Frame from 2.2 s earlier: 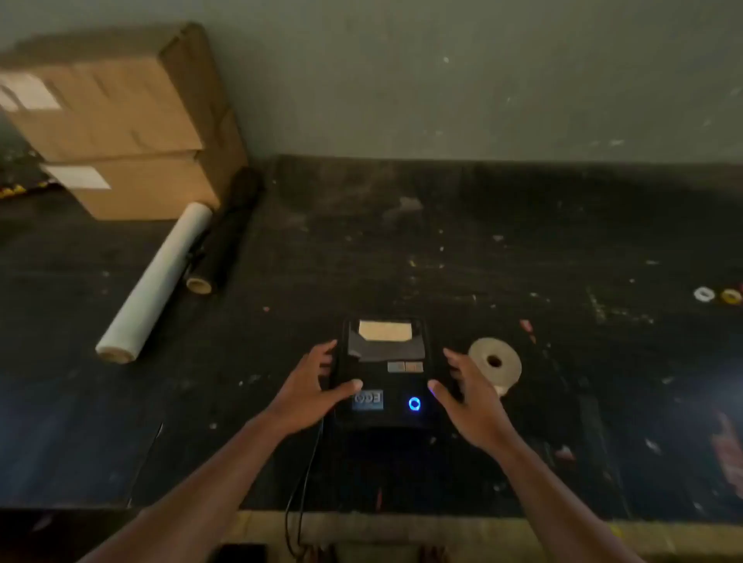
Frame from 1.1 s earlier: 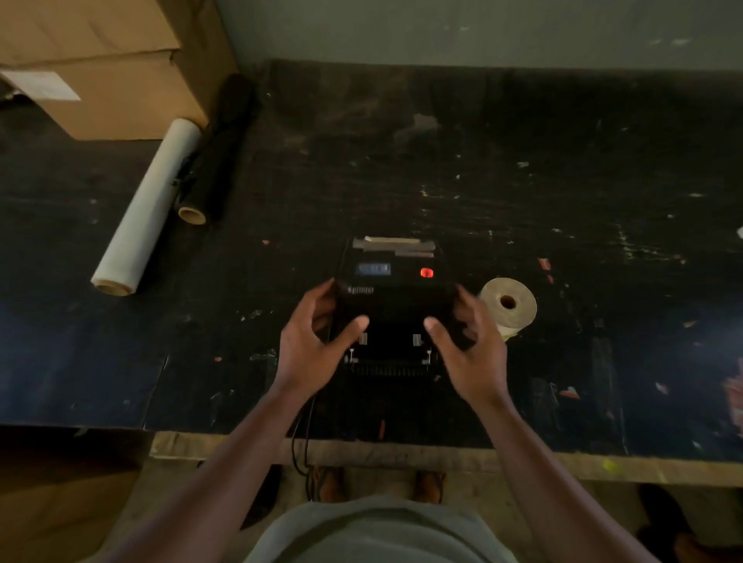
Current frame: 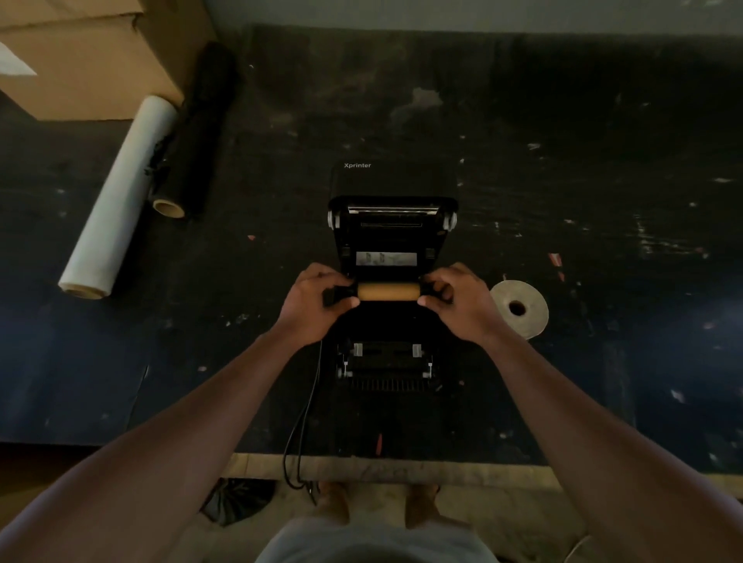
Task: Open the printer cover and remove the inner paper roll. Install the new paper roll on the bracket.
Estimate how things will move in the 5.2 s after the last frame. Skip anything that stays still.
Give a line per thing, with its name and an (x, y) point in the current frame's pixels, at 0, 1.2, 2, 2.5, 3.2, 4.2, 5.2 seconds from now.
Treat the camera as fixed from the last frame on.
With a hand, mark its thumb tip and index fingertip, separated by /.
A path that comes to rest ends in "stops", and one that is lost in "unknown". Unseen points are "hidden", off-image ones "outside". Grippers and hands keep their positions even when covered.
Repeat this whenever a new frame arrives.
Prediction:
brown cardboard core: (388, 291) (516, 408) (594, 417) (581, 410) hidden (546, 386) (546, 386)
white paper roll: (515, 311) (515, 311) (515, 311) (519, 312) (526, 320) (475, 341) (412, 347)
black roll spindle: (388, 291) (512, 406) (517, 409) (510, 401) (510, 401) (510, 401) (531, 330)
black roll guide disc: (421, 290) (549, 389) hidden hidden hidden hidden hidden
small yellow tape piece: (511, 344) (511, 344) (511, 344) (519, 338) (531, 329) (545, 391) (545, 391)
left hand: (353, 304)/(350, 284) (482, 392)/(475, 384) (509, 384)/(497, 385) (540, 351)/(516, 310) (539, 313)/(511, 311) (461, 336)/(455, 353) (392, 356)/(385, 331)
right hand: (422, 302)/(422, 283) (550, 380)/(547, 373) (614, 435)/(610, 423) (595, 428)/(598, 416) (557, 352)/(569, 323) (554, 390)/(558, 385) (578, 336)/(583, 319)

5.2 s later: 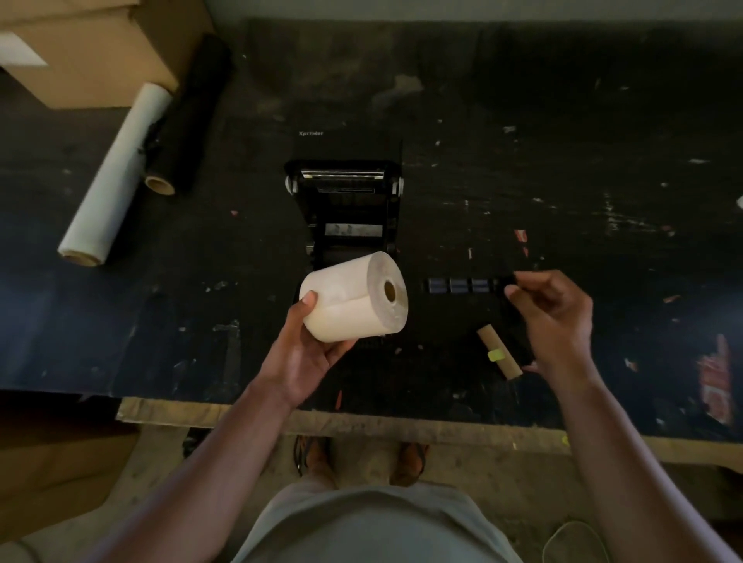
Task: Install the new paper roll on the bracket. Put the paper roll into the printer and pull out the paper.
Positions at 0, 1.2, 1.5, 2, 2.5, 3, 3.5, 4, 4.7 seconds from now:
white paper roll: (354, 297) (423, 308) (472, 310) (594, 282) (605, 327) (600, 345) (536, 305) (446, 294) (326, 304)
black roll spindle: (467, 286) (425, 307) (470, 309) (589, 279) (597, 325) (595, 342) (533, 303) (443, 293) (327, 303)
black roll guide disc: hidden hidden hidden hidden (516, 301) (537, 279) (484, 283) (402, 286) (283, 308)
left hand: (321, 294)/(332, 285) (402, 306)/(391, 295) (451, 303)/(433, 289) (509, 307)/(507, 297) (514, 311)/(517, 299) (529, 294)/(531, 277) (477, 292)/(484, 271) (391, 293)/(398, 267) (298, 322)/(302, 303)
right hand: (510, 290)/(514, 275) (476, 317)/(470, 305) (508, 301)/(504, 311) (639, 278)/(635, 290) (648, 328)/(641, 341) (639, 347)/(636, 359) (575, 298)/(571, 311) (473, 280)/(484, 290) (336, 291)/(364, 284)

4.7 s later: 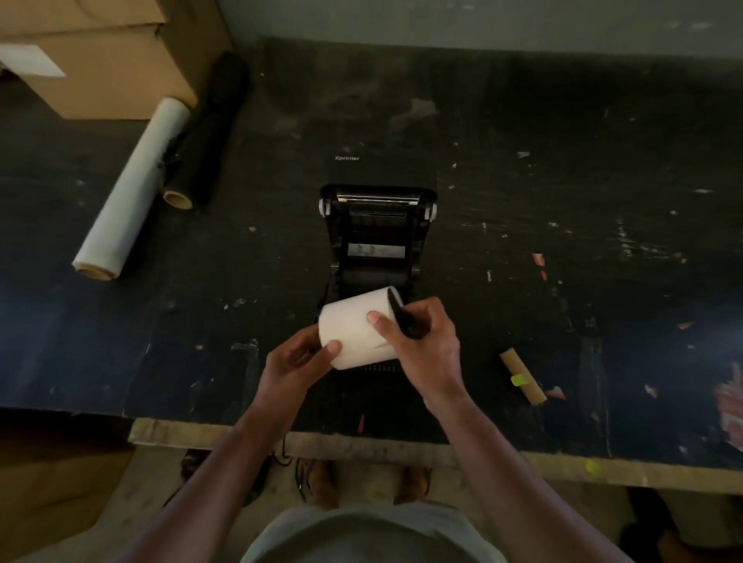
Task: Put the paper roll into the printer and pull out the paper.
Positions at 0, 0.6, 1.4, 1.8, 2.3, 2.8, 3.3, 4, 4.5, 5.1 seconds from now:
white paper roll: (361, 329) (379, 280) (375, 286) stops
black roll spindle: (365, 329) (379, 286) (375, 288) hidden hidden hidden hidden hidden hidden hidden
black roll guide disc: (319, 333) (345, 280) (344, 285) hidden hidden hidden hidden hidden hidden hidden
left hand: (334, 347)/(334, 326) (357, 300)/(341, 267) (355, 303)/(341, 275) (350, 302)/(341, 299) (350, 311)/(345, 311) (351, 315)/(345, 315) (352, 316)/(347, 315) (350, 325)/(329, 315) (362, 364)/(369, 329) (367, 357)/(367, 341)
right hand: (375, 317)/(401, 310) (396, 288)/(414, 276) (392, 293)/(403, 286) (397, 303)/(405, 296) (398, 316)/(400, 316) (399, 323)/(402, 322) (402, 323)/(404, 321) (376, 357)/(377, 335) (375, 353)/(377, 342) (375, 353)/(374, 342)

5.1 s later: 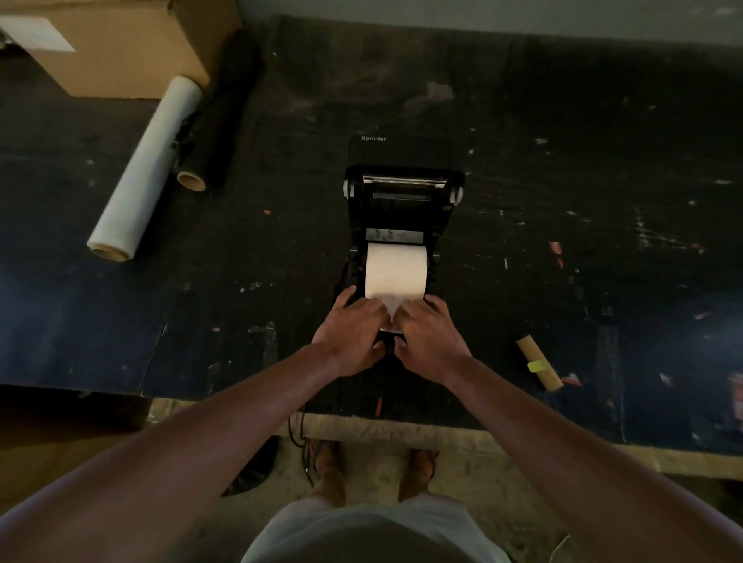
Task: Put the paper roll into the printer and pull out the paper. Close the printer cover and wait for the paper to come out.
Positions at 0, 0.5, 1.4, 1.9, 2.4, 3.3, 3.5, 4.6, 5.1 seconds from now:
black label printer cover: (404, 183) (404, 183) (404, 183) (402, 191) (395, 284) stops
left hand: (388, 341)/(386, 325) (376, 347)/(380, 345) (346, 254)/(345, 242) (357, 174)/(345, 164) (344, 329)/(337, 292) (343, 338)/(336, 300) stops
right hand: (395, 336)/(393, 326) (401, 348)/(396, 345) (449, 246)/(449, 240) (461, 160)/(458, 175) (438, 339)/(456, 304) stops

